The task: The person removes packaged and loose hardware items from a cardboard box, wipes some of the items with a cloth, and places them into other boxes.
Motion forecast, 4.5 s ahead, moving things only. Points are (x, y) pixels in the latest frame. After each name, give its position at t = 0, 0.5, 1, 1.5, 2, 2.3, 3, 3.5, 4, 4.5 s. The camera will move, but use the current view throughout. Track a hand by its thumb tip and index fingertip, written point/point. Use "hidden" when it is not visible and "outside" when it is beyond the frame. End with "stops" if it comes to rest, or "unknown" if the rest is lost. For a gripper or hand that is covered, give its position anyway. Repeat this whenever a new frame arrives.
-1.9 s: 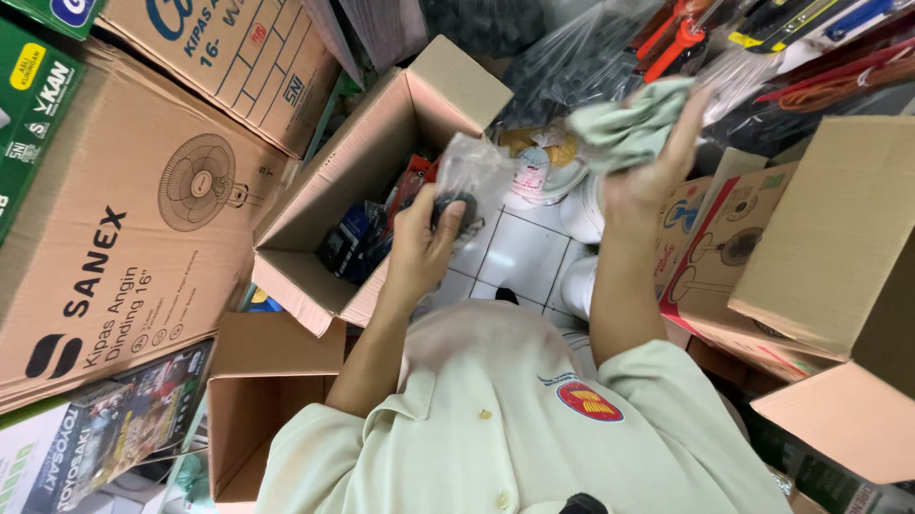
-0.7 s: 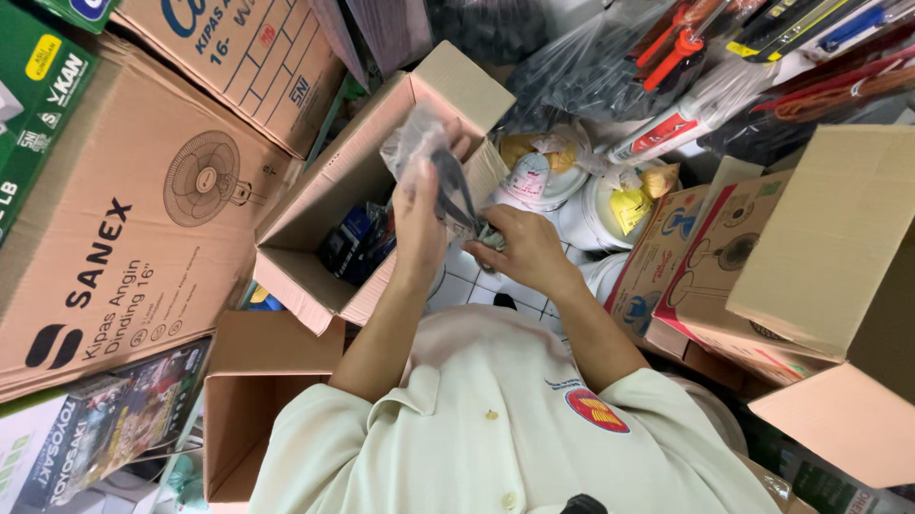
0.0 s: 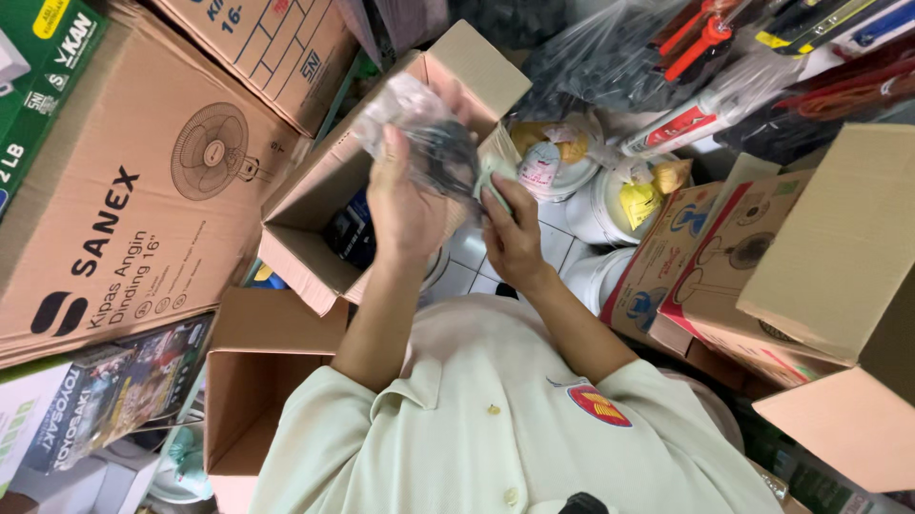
pale green cloth: (493, 178) (486, 171) (492, 185) (512, 262) (621, 258) (647, 274) (641, 269) (608, 208) (540, 146) (511, 88)
black item in clear plastic bag: (425, 143) (400, 131) (446, 150) (496, 215) (590, 243) (607, 259) (628, 239) (590, 155) (509, 100) (480, 37)
left hand: (389, 133)/(434, 103) (363, 127)/(403, 78) (420, 145)/(464, 119) (488, 175)/(520, 163) (566, 220)/(588, 228) (579, 233)/(593, 223) (603, 223)/(595, 226) (578, 135)/(568, 148) (505, 102)/(505, 103) (474, 47)/(474, 50)
right hand: (484, 211)/(478, 187) (475, 213)/(464, 193) (495, 214)/(500, 190) (528, 222)/(509, 215) (619, 247)/(611, 213) (634, 234)/(629, 235) (615, 244)/(605, 225) (590, 166)/(570, 141) (518, 111)/(503, 103) (489, 52)/(479, 46)

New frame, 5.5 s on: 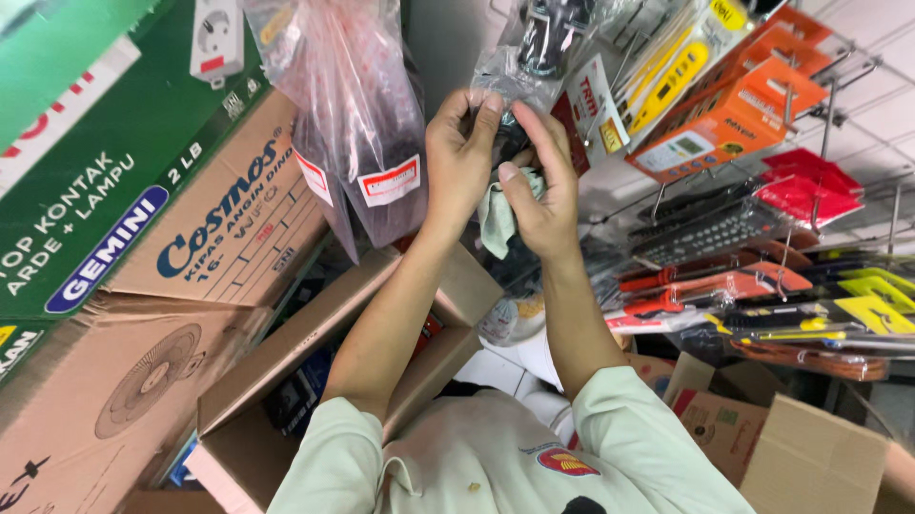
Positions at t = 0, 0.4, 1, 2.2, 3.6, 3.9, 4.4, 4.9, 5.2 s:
pale green cloth: (502, 211) (497, 180) (495, 181) (445, 481) outside outside outside outside outside
black item in clear plastic bag: (505, 107) (497, 67) (500, 85) (465, 258) hidden hidden hidden hidden hidden
long dark item in clear plastic bag: hidden hidden hidden hidden (333, 485) (333, 485) (333, 485) (317, 502) outside
left hand: (496, 100)/(498, 110) (492, 65)/(493, 79) (493, 72)/(492, 74) (434, 477)/(427, 443) outside outside/(328, 510) (366, 456)/(364, 423) (297, 497)/(305, 480) outside
right hand: (504, 170)/(521, 109) (500, 135)/(518, 71) (503, 134)/(517, 76) (447, 491)/(437, 472) outside outside outside outside outside

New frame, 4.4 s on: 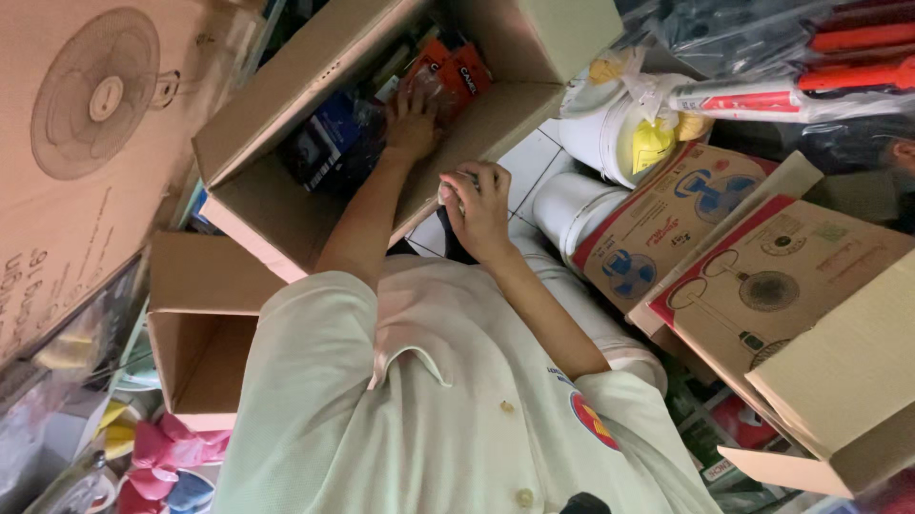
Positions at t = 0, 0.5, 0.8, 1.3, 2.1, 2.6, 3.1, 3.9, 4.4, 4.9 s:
pale green cloth: (449, 188) (459, 205) (474, 247) (514, 374) (696, 484) (673, 484) (671, 485) (667, 478) (662, 463) (662, 473)
long dark item in clear plastic bag: (393, 126) (395, 155) (389, 204) (496, 334) (660, 455) (652, 454) (656, 458) (635, 453) (627, 442) (638, 445)
left hand: (442, 131)/(440, 89) (372, 141)/(380, 125) (369, 197)/(381, 170) (480, 429)/(524, 368) (683, 460)/(685, 438) (660, 457)/(665, 441) (671, 459)/(677, 453) (665, 448)/(666, 439) stops
right hand: (445, 188)/(445, 174) (455, 199)/(457, 190) (458, 231)/(476, 205) (508, 361)/(503, 329) (718, 473)/(718, 454) (712, 463)/(704, 450) (688, 468)/(689, 448) (689, 452)/(684, 439) (677, 435)/(670, 415) (680, 445)/(674, 423)

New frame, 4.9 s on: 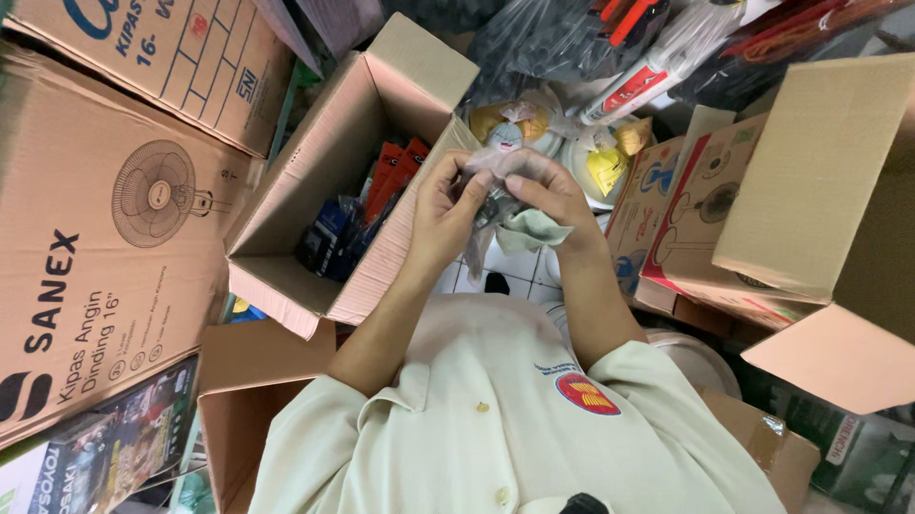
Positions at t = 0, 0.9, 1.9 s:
pale green cloth: (532, 231) (521, 248) (519, 240)

